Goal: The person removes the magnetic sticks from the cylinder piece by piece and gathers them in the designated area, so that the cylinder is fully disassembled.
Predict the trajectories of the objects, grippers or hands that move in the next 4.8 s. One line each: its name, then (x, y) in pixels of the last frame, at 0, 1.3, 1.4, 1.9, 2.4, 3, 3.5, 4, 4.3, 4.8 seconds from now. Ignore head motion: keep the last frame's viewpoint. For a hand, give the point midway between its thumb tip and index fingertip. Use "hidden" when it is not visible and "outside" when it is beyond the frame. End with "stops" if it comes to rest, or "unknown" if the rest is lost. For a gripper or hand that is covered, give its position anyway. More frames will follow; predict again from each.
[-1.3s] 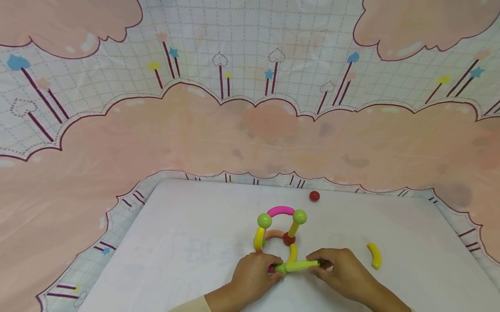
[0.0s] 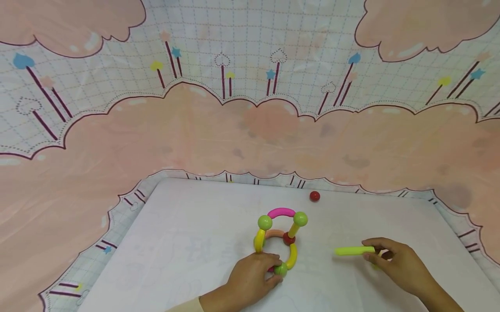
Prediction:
lime green straight magnetic stick: (354, 250) (393, 255) (395, 256) (405, 263) (412, 264) stops
left hand: (278, 272) (269, 278) (266, 278) (254, 276) (245, 269) (240, 257) (247, 237) (254, 235) stops
right hand: (357, 250) (396, 256) (397, 256) (407, 263) (414, 265) (412, 261) (367, 238) (305, 251) (286, 258) (280, 257)

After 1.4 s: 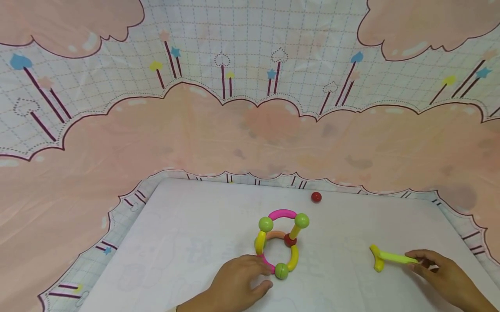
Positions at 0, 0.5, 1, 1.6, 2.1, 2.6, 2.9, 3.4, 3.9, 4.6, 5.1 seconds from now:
lime green straight magnetic stick: (398, 258) (409, 266) (415, 267) stops
yellow curved magnetic stick: (260, 243) (260, 243) (260, 243) (260, 243) (260, 243) (260, 243) (260, 243) (260, 244) (265, 246) (270, 253) (268, 252)
pink curved magnetic stick: (283, 213) (283, 213) (283, 213) (283, 213) (283, 213) (283, 213) (283, 213) (281, 213) (275, 210) (270, 214) (270, 213)
left hand: (267, 280) (255, 278) (245, 271) (241, 259) (247, 239) (255, 236) (257, 236) (257, 237) (258, 242) (258, 251) (258, 251)
right hand: (400, 258) (410, 265) (417, 267) (415, 263) (370, 240) (306, 253) (287, 259) (281, 259) (287, 256) (291, 252) (287, 239)

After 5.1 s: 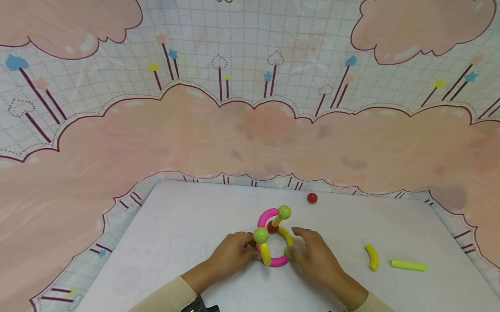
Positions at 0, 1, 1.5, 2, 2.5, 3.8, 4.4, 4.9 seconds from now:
yellow curved magnetic stick: (265, 253) (270, 249) (270, 248) (270, 246) (269, 246) (269, 251) (271, 251) (282, 286)
left hand: (255, 252) (256, 250) (256, 251) (256, 250) (253, 230) (259, 236) stops
right hand: (284, 239) (269, 215) (271, 230) (261, 246) (259, 246) (261, 249) (264, 246) (277, 251)

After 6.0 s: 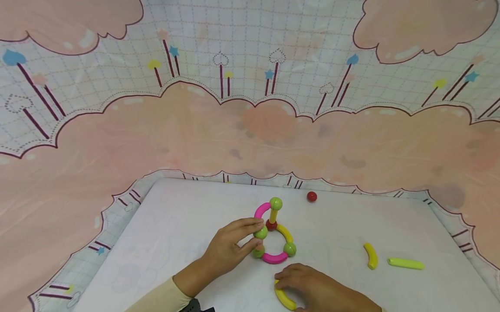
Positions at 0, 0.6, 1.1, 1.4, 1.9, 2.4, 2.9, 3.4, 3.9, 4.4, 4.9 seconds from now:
yellow curved magnetic stick: (284, 297) (292, 294) (299, 288) (302, 291) (308, 286) (321, 272) (341, 257) (356, 254) (362, 254) (365, 255) (365, 256)
right hand: (273, 303) (283, 296) (286, 296) (290, 296) (296, 291) (310, 276) (332, 259) (344, 257) (350, 256) stops

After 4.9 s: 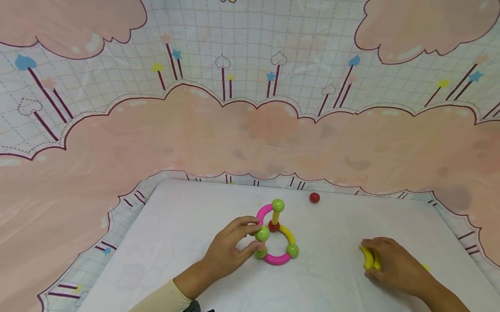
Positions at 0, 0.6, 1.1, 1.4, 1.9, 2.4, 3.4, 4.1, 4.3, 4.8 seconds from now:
left hand: (258, 238) (256, 238) (249, 222) (250, 217) (258, 215) (259, 213) (259, 212) (255, 211) (254, 211) (245, 214)
right hand: (356, 259) (352, 259) (313, 242) (284, 235) (257, 237) (256, 233) (273, 207) stops

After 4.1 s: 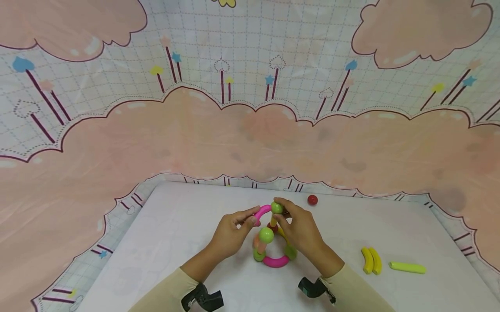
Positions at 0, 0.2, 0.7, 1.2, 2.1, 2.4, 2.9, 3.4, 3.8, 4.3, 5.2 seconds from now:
pink curved magnetic stick: (262, 211) (261, 211) (252, 214) (241, 222) (212, 233) (205, 236) (200, 239) stops
left hand: (253, 214) (253, 213) (244, 217) (234, 225) (205, 236) (198, 238) (193, 240) (195, 243) (196, 243) (195, 243) (248, 244)

